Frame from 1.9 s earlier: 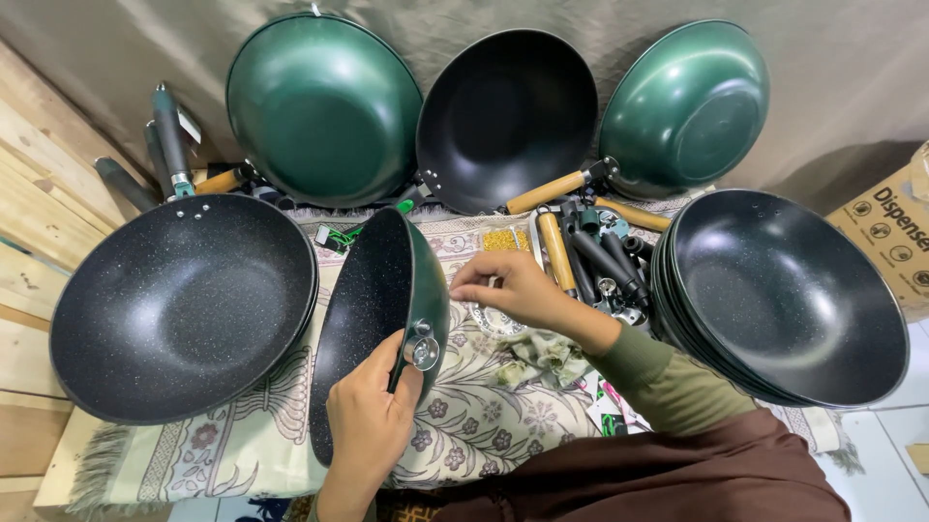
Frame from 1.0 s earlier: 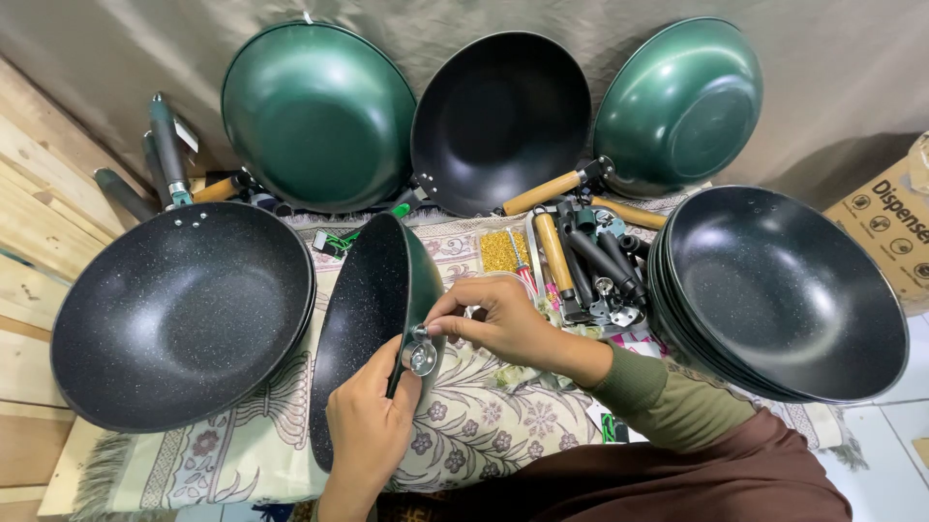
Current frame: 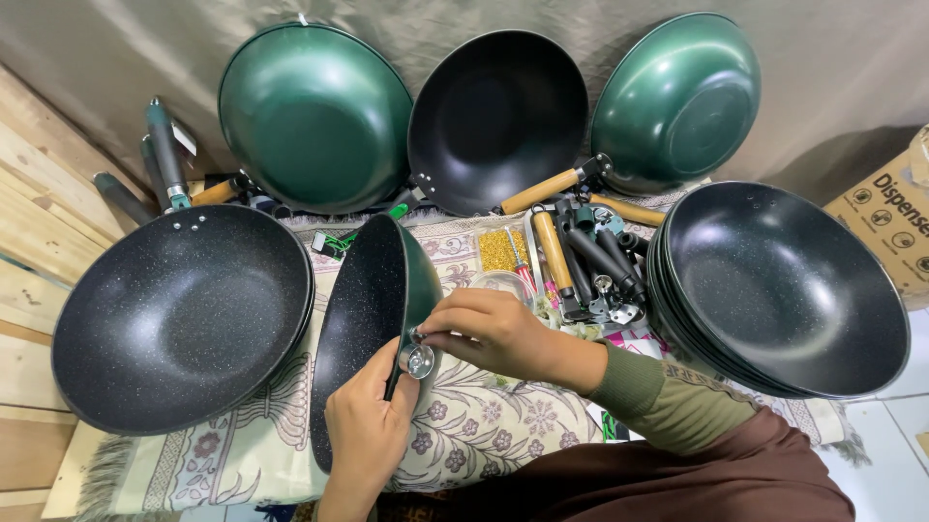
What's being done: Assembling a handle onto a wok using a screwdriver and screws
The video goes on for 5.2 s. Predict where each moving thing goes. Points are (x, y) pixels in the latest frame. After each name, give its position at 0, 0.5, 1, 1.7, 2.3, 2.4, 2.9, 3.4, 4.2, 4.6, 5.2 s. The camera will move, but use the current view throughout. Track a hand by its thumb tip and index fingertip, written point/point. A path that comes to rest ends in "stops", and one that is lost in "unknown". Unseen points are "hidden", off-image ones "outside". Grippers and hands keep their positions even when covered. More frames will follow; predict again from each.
right hand: (425, 341)/(425, 328) (425, 343)/(432, 329) (431, 335)/(432, 322) (428, 349)/(425, 326) (430, 338)/(425, 325) (431, 337)/(421, 322) (431, 340)/(425, 326) (438, 339)/(420, 331) (442, 336)/(419, 329) (431, 344)/(426, 325) (447, 343)/(422, 335)

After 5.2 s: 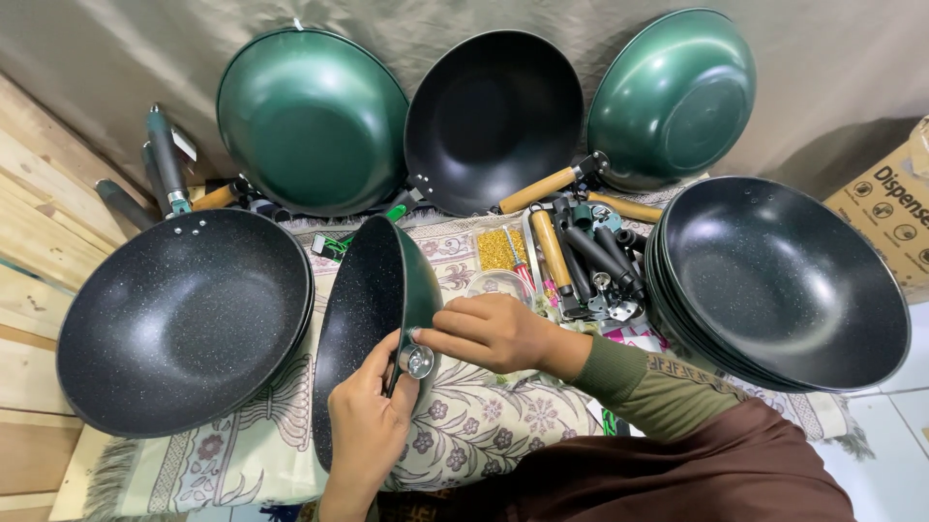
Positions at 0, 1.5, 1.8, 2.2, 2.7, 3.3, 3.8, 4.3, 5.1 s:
green wok with speckled black interior and metal bracket: (374, 335) (377, 329) (383, 323) (386, 318) (383, 316) stops
left hand: (413, 363)/(407, 334) (429, 363)/(414, 326) (420, 372)/(413, 366) (410, 358)/(402, 362) (405, 355)/(397, 361) (406, 354)/(400, 361) stops
right hand: (443, 342)/(419, 334) (440, 314)/(417, 320) (465, 290)/(430, 293) (467, 249)/(466, 230) (496, 291)/(499, 302) (503, 293)/(501, 309) (498, 288)/(497, 303) (497, 286)/(499, 303) (414, 258)/(407, 259)

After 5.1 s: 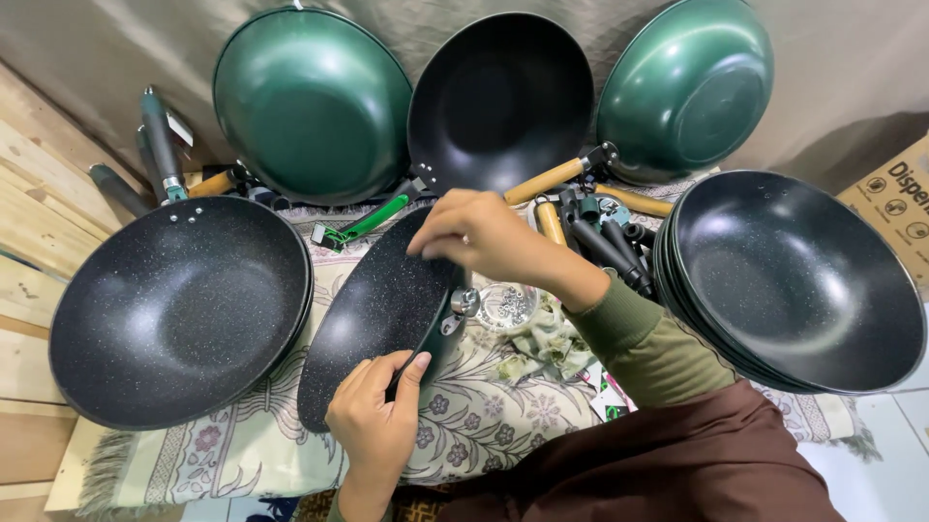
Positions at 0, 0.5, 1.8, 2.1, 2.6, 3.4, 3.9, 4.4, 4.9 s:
left hand: (422, 356)/(411, 360) (428, 359)/(419, 364) (423, 360)/(414, 363) (420, 359)/(413, 362) (430, 362)/(425, 368) (449, 369)/(442, 354) (421, 360)/(422, 343) (408, 359)/(406, 342) (412, 361)/(410, 345)
right hand: (421, 250)/(412, 251) (443, 324)/(434, 332) (435, 329)/(437, 327) (438, 317)/(440, 322) (474, 309)/(447, 333) (486, 317)/(451, 343) (462, 264)/(454, 233) (480, 297)/(472, 303) (494, 289)/(483, 300)

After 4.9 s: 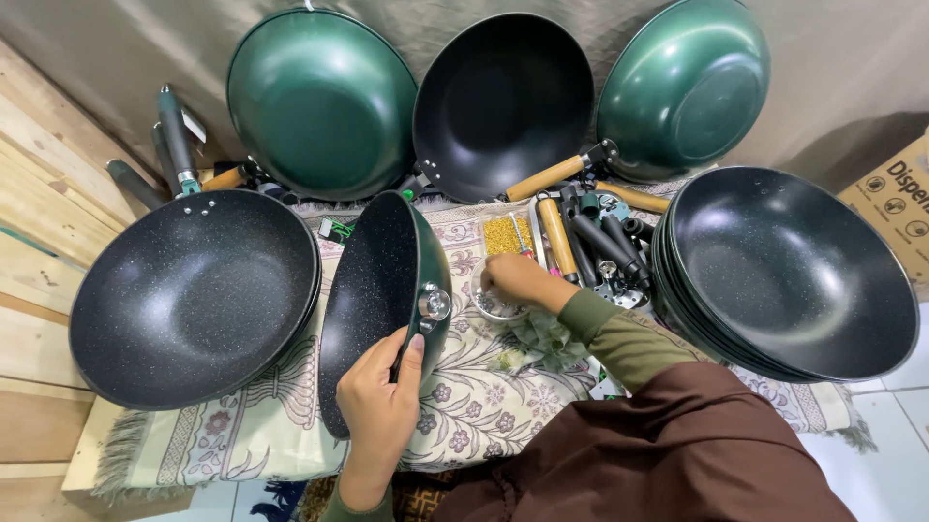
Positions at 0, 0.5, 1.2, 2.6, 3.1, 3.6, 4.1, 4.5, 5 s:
small silver nut: hidden hidden hidden hidden hidden (445, 280) (416, 319) stops
right hand: (496, 283)/(485, 293) (510, 275)/(508, 283) (512, 278)/(508, 286) (512, 280)/(509, 285) (511, 287)/(510, 289) (441, 286)/(452, 290) (421, 327)/(431, 321) (419, 328)/(425, 321) (425, 326)/(437, 304)

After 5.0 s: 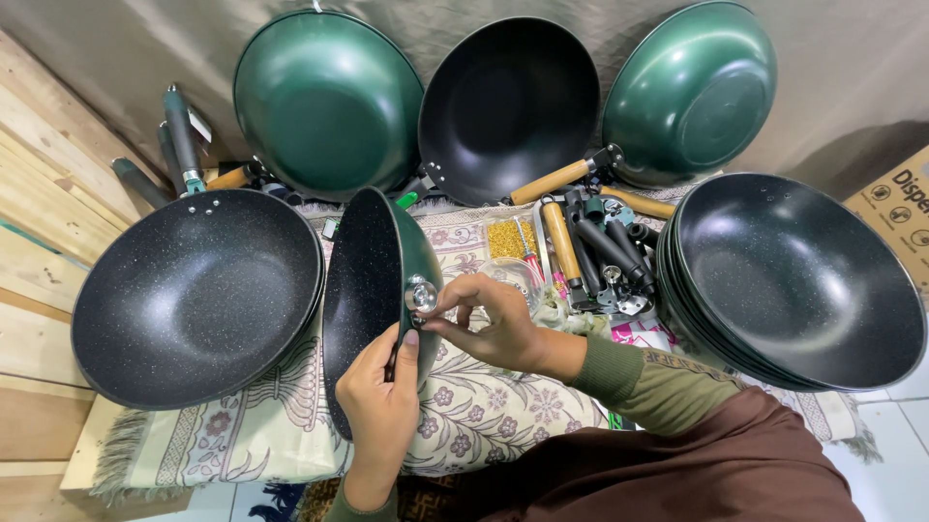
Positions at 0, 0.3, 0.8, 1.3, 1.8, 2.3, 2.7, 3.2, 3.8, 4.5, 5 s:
right hand: (429, 327)/(441, 305) (424, 329)/(429, 311) (425, 322)/(421, 313) (423, 328)/(441, 311) (422, 328)/(428, 312) (423, 346)/(443, 324) (422, 331)/(431, 318) (425, 325)/(428, 312) (428, 328)/(433, 318) (439, 327)/(420, 314) (424, 327)/(433, 321)

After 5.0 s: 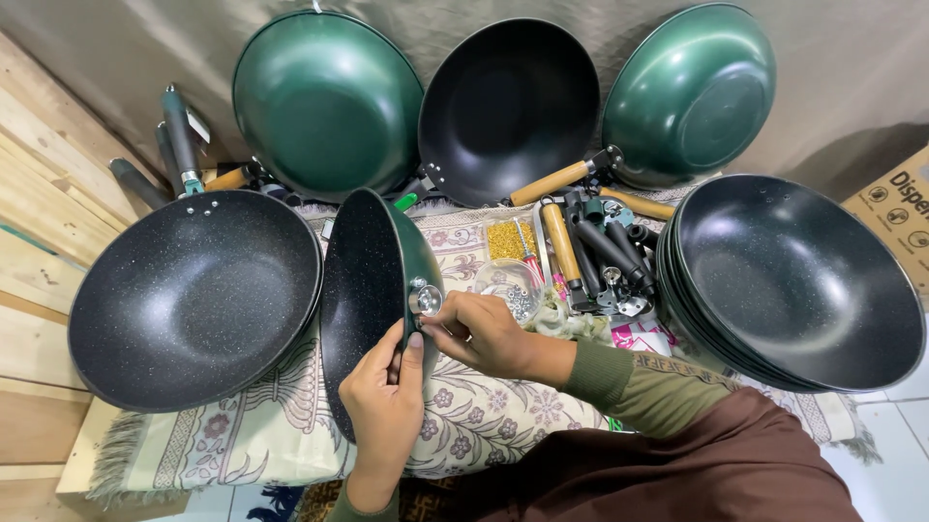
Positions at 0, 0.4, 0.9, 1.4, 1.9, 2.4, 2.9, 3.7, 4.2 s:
green wok with speckled black interior and metal bracket: (380, 306) (381, 306) (382, 307) (382, 307) (384, 308) (388, 310) (429, 321) (457, 360) (449, 361)
small clear plastic tub of fasteners: (508, 290) (508, 290) (508, 290) (460, 260) (450, 211) stops
small silver nut: (422, 320) (421, 326) (426, 327) (428, 329) (434, 329) (442, 323) hidden hidden hidden
left hand: (415, 341)/(411, 318) (416, 342)/(412, 323) (422, 345)/(416, 325) (423, 348)/(416, 327) (428, 347)/(420, 324) (434, 342)/(386, 299) (515, 340)/(474, 283) (468, 258)/(468, 225) (420, 252)/(411, 257)
right hand: (426, 329)/(435, 322) (453, 269)/(453, 277) (514, 257)/(514, 271) (471, 254)/(476, 242) (469, 239)/(482, 217) (461, 326)/(451, 264) (497, 316)/(488, 328) (521, 293)/(517, 270) (502, 268)/(486, 247)

